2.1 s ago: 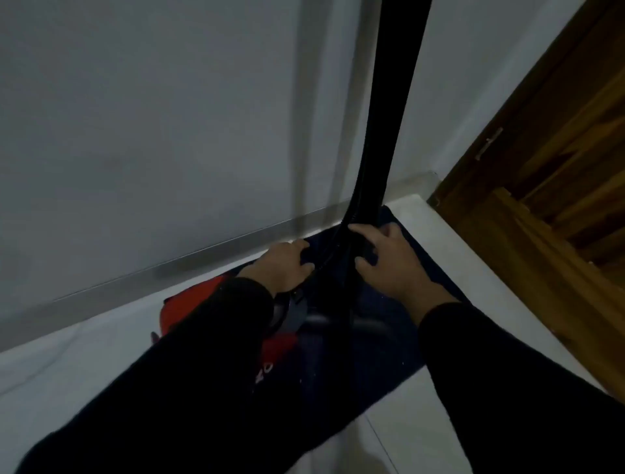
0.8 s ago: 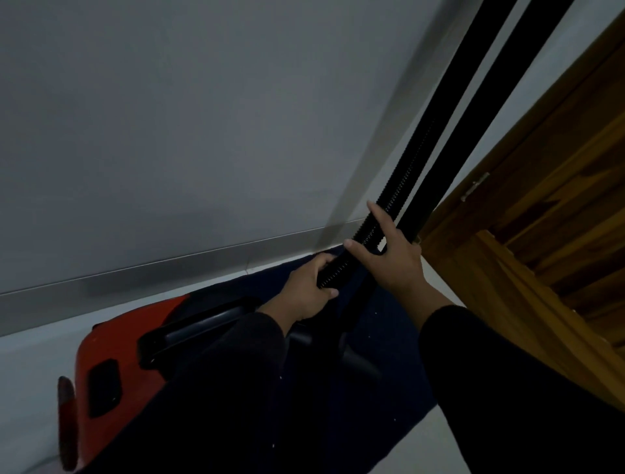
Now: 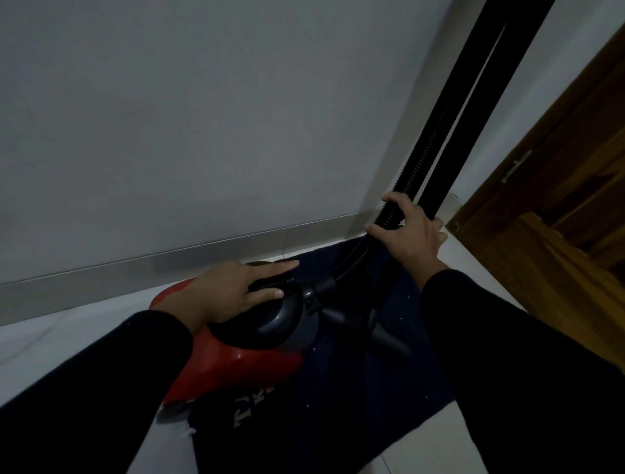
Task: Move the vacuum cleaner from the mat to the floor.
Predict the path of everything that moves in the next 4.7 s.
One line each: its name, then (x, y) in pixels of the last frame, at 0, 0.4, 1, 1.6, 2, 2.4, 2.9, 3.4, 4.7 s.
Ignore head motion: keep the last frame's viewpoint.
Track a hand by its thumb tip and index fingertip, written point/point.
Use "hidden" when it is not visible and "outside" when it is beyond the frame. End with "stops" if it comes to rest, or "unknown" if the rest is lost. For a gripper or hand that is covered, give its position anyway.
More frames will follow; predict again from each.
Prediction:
red and black vacuum cleaner body: (239, 337) (253, 333) (250, 383) hidden hidden hidden hidden hidden hidden
black vacuum wand with hose and floor nozzle: (430, 200) (426, 201) (495, 177) hidden hidden hidden hidden hidden hidden
left hand: (281, 293)/(302, 257) (296, 280)/(307, 251) (344, 282)/(352, 263) unknown
right hand: (367, 223)/(383, 197) (366, 218)/(380, 202) (417, 215)/(423, 190) unknown

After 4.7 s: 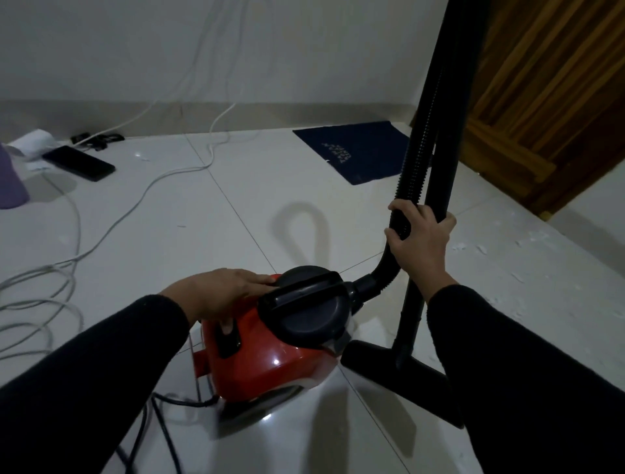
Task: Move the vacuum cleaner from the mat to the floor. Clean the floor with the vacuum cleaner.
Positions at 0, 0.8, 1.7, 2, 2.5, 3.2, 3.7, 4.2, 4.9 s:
red and black vacuum cleaner body: (275, 337) (214, 401) stops
black vacuum wand with hose and floor nozzle: (436, 200) (432, 208) (583, 146) outside (527, 147) (181, 382) (359, 294) (478, 229) (508, 169)
left hand: (226, 313)/(282, 284) (296, 233)/(334, 209) (540, 90)/(504, 98) unknown
right hand: (390, 229)/(392, 207) (387, 238)/(387, 215) (542, 119)/(507, 170) (607, 135)/(606, 216) (379, 146)/(421, 239) (139, 354)/(253, 408) (316, 289)/(357, 309) (428, 240)/(438, 260) (479, 179)/(485, 204)

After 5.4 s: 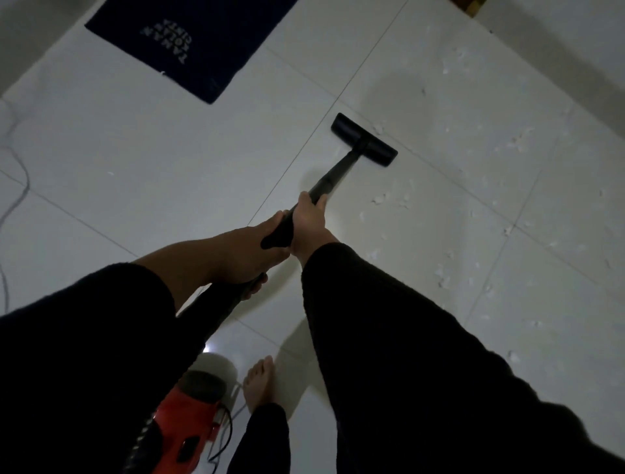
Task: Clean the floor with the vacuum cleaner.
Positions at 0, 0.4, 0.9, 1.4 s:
black vacuum wand with hose and floor nozzle: (307, 203) (372, 124) (409, 50) outside
left hand: (289, 247)/(294, 209) (365, 160)/(361, 132) (399, 67)/(399, 49) outside
right hand: (301, 194)/(323, 193) (357, 125)/(373, 127) (395, 58)/(405, 70) (413, 2)/(418, 14)

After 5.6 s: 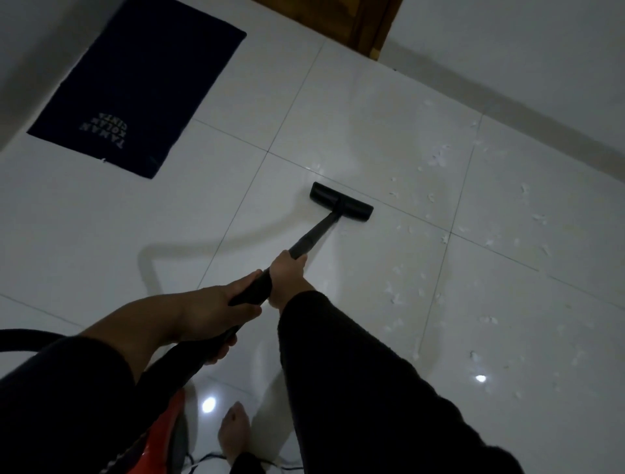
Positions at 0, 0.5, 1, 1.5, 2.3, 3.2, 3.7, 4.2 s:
black vacuum wand with hose and floor nozzle: (291, 256) (241, 324) (238, 397) (250, 471) outside outside outside outside
left hand: (260, 305)/(267, 269) (204, 381)/(221, 338) outside/(209, 433) outside outside outside outside outside

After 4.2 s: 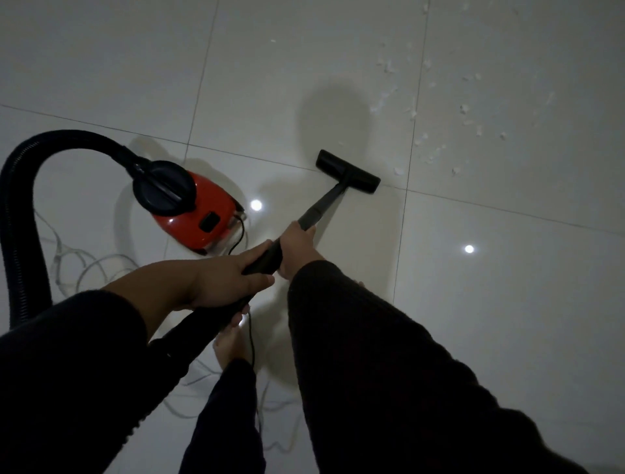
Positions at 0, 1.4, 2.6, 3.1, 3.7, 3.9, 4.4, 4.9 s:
black vacuum wand with hose and floor nozzle: (298, 228) (392, 157) (409, 8) outside outside outside outside outside
left hand: (274, 278)/(275, 236) (403, 192)/(382, 165) (415, 18)/(405, 3) outside outside outside outside outside
right hand: (292, 222)/(317, 221) (373, 164)/(372, 164) (397, 19)/(405, 29) outside outside/(361, 9) outside/(349, 7) outside outside

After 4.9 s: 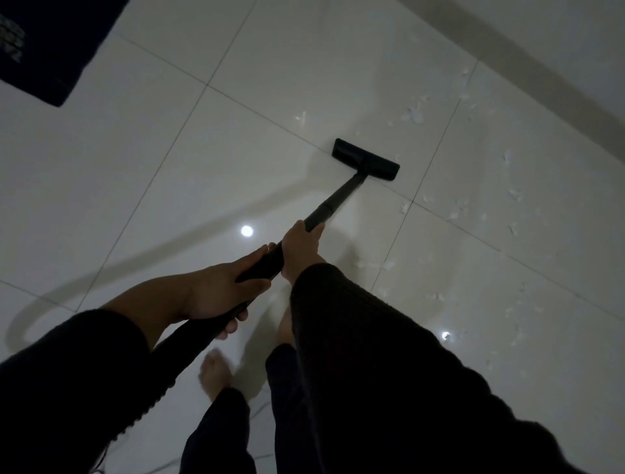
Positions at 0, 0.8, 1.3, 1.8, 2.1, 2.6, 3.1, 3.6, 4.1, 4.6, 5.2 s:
black vacuum wand with hose and floor nozzle: (307, 227) (353, 114) (377, 65) (401, 6) outside (434, 4) (474, 26) (483, 54) (470, 82) (421, 131) (403, 182)
left hand: (271, 278)/(274, 239) (324, 134)/(328, 113) (357, 80)/(354, 63) (388, 11)/(380, 1) outside (420, 6)/(413, 1) (465, 24)/(455, 21) (477, 49)/(464, 46) (459, 79)/(450, 73) (402, 141)/(403, 126) (383, 204)/(381, 180)
right hand: (298, 228)/(311, 221) (345, 124)/(360, 129) (359, 75)/(381, 81) (385, 13)/(403, 20) outside/(408, 8) (420, 12)/(440, 20) (456, 34)/(476, 47) (463, 62)/(481, 77) (451, 86)/(470, 105) (407, 134)/(427, 147) (389, 179)/(409, 187)

